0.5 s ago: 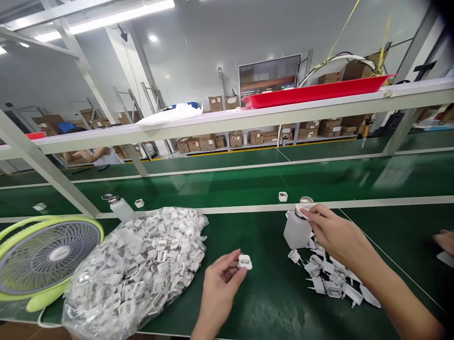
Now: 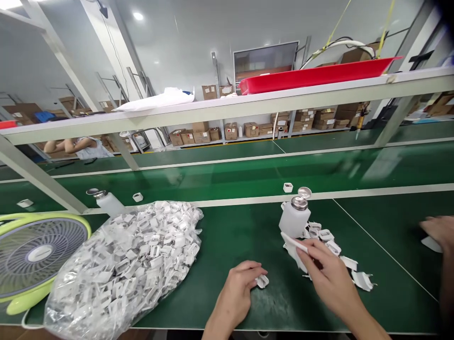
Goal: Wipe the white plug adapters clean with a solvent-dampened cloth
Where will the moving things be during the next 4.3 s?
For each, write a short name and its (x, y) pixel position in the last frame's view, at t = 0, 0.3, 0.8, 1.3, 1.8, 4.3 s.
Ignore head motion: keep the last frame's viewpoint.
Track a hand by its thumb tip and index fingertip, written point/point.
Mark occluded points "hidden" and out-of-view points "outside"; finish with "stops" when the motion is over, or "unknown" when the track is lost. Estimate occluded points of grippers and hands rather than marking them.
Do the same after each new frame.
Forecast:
white cloth: (296, 249) (292, 280) (264, 285) (265, 284) (258, 274) (288, 301)
white plug adapter: (262, 280) (252, 276) (253, 280) (252, 282) (251, 276) (273, 294)
left hand: (254, 280)/(271, 276) (245, 275)/(244, 259) (245, 289)/(256, 270) (244, 289)/(255, 271) (245, 285)/(255, 268) (283, 308)/(271, 287)
right hand: (299, 250)/(289, 244) (294, 276)/(291, 287) (272, 305)/(252, 284) (269, 298)/(252, 283) (267, 289)/(249, 278) (285, 295)/(272, 295)

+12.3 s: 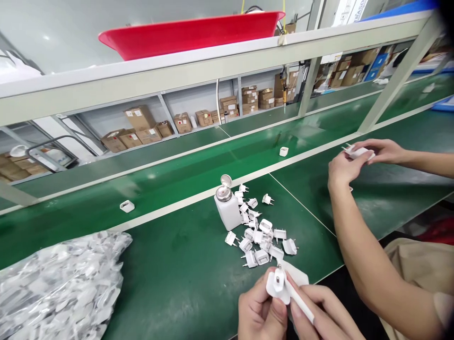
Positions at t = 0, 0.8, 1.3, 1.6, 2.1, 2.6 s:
white cloth: (296, 285) (294, 300) (277, 283) (280, 284) (285, 288) (294, 287)
white plug adapter: hidden (273, 274) (265, 273) (265, 276) (263, 277) (270, 290)
right hand: (303, 163)/(313, 153) (289, 161)/(280, 167) (267, 190)/(268, 191) (271, 212)/(271, 216) (277, 184)/(277, 186) (284, 277)/(278, 286)

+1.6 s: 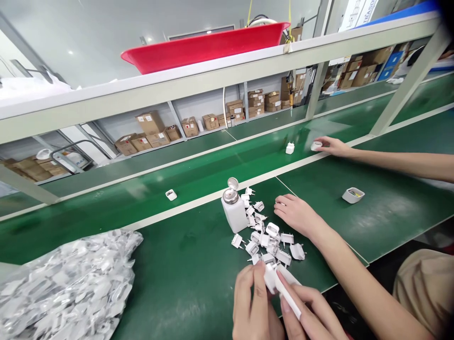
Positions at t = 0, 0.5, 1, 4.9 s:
white cloth: (287, 288) (293, 293) (300, 290) hidden
white plug adapter: (271, 278) (269, 279) (276, 291) hidden
left hand: (258, 287)/(266, 265) (271, 292)/(270, 270) (277, 306)/(292, 306) (95, 324)/(115, 301)
right hand: (277, 215)/(277, 219) (283, 187)/(283, 190) (290, 279)/(284, 289) unknown

